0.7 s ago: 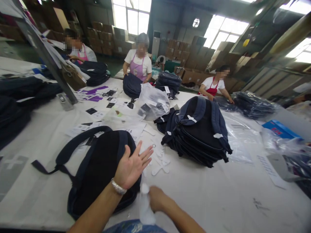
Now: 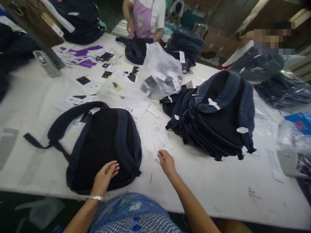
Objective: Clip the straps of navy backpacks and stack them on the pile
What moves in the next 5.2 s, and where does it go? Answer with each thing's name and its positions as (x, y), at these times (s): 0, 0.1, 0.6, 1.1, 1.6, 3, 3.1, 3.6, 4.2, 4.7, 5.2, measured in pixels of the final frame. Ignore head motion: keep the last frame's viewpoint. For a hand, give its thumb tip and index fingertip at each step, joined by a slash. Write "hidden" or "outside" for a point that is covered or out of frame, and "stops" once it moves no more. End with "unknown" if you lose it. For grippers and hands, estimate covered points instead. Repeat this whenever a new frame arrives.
navy backpack: (104, 149) (104, 149) (106, 148) (103, 148) (104, 147) (103, 154) (104, 155) (105, 157) (107, 158) (109, 158) (110, 156)
white plastic strap clip: hidden hidden hidden hidden hidden (150, 148) (150, 148) (152, 152) (134, 166) (118, 181) (119, 181)
left hand: (117, 164)/(117, 162) (117, 167)/(117, 166) (128, 167)/(128, 166) (128, 169)/(129, 165) (123, 171)/(125, 168) (128, 175)/(127, 170) (128, 176)/(126, 171) (127, 176)/(127, 171) (125, 181)/(125, 173) (126, 181)/(114, 173) (124, 179)/(115, 171)
right hand: (159, 156)/(157, 153) (148, 159)/(147, 157) (130, 169)/(130, 164) (127, 170)/(128, 165) (134, 162)/(131, 157) (153, 154)/(153, 154) (153, 154)/(153, 154) (150, 153)/(151, 154) (131, 168)/(129, 169) (129, 181)/(127, 182) (133, 174)/(131, 171)

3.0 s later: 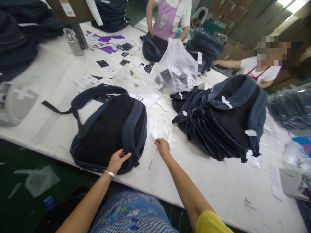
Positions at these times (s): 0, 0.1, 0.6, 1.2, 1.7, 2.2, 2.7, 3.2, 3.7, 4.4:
navy backpack: (110, 133) (110, 133) (111, 136) (113, 137) stops
white plastic strap clip: (155, 137) (154, 137) (155, 140) (134, 149) (114, 161) (115, 161) stops
left hand: (132, 154)/(130, 150) (131, 154)/(130, 151) (131, 155)/(130, 151) (129, 157)/(129, 151) (129, 159)/(118, 150) (128, 157)/(119, 149) (128, 157)/(122, 150) (125, 160)/(124, 157) (124, 161)/(123, 160) (124, 161)/(124, 161)
right hand: (156, 142)/(156, 142) (156, 142)/(156, 143) (155, 140)/(155, 142) (135, 148)/(133, 149) (132, 159)/(130, 159) (137, 154)/(135, 151) (128, 157)/(126, 158) stops

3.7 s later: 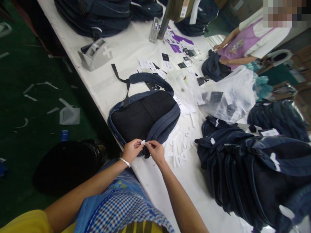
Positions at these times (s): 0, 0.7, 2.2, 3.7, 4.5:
navy backpack: (144, 120) (144, 120) (145, 118) (144, 117) (134, 97)
white plastic strap clip: (143, 143) (145, 143) (154, 143) (155, 117) (155, 117)
left hand: (145, 145)/(143, 143) (145, 145)/(144, 145) (144, 146)/(142, 144) (129, 80)/(129, 78) (138, 85)/(144, 80)
right hand: (147, 143)/(146, 144) (147, 144)/(146, 145) (150, 145)/(149, 146) (149, 127)/(147, 126) (169, 63)/(163, 61)

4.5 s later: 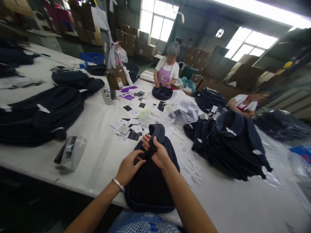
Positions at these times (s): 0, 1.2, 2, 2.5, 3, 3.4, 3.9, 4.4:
navy backpack: (152, 173) (158, 171) (156, 166) stops
left hand: (145, 162)/(144, 153) (141, 164)/(140, 166) (139, 169)/(137, 162) (139, 168)/(138, 169) (135, 169)/(138, 168) (135, 170)/(138, 169) (140, 167)/(141, 169) (141, 171)/(138, 164)
right hand: (155, 136)/(149, 135) (150, 136)/(145, 142) (148, 136)/(142, 140) (149, 147)/(144, 148) (135, 178)/(131, 182) (132, 184)/(134, 178) (132, 184)/(132, 193) (139, 177)/(138, 181)

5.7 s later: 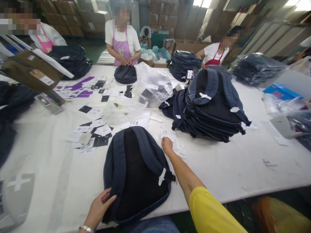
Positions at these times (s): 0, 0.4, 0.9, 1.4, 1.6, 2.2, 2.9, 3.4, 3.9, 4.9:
navy backpack: (136, 173) (137, 173) (136, 174) (132, 174) (128, 177) (124, 183) stops
white plastic strap clip: (163, 137) (162, 140) (168, 146) (134, 190) (129, 192) (120, 196) (114, 195) (117, 193) (117, 195) (112, 195)
left hand: (116, 195)/(114, 189) (117, 195)/(114, 189) (115, 197)/(113, 189) (108, 201)/(110, 189) (107, 204)/(110, 190) (109, 204)/(93, 195) (110, 203)/(98, 193) (101, 207)/(105, 199) (99, 211)/(104, 203) (97, 204)/(103, 200)
right hand: (163, 141)/(162, 141) (162, 138)/(162, 140) (165, 143)/(165, 145) (123, 187)/(125, 187) (110, 202)/(112, 198) (110, 211)/(110, 210) (113, 212)/(110, 210) (108, 202)/(111, 200) (108, 203)/(112, 198) (105, 208)/(105, 210)

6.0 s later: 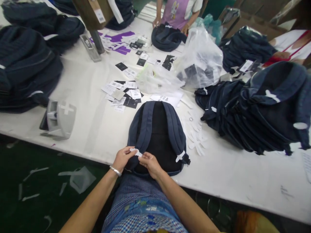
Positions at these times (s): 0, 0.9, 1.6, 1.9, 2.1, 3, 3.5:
navy backpack: (157, 137) (150, 141) (137, 166) (135, 172) (136, 168) (142, 170) (145, 166)
white plastic strap clip: (137, 153) (121, 134) stops
left hand: (138, 151)/(136, 148) (138, 162)/(145, 153) (126, 170)/(130, 159) (144, 180)/(153, 171) (151, 177)/(156, 168) (163, 179)/(168, 172) (164, 180)/(170, 172)
right hand: (140, 158)/(141, 156) (158, 173)/(159, 161) (164, 176)/(168, 173) (159, 184)/(160, 184) (156, 181)/(180, 181) (167, 178)/(171, 172) (177, 181)/(174, 172)

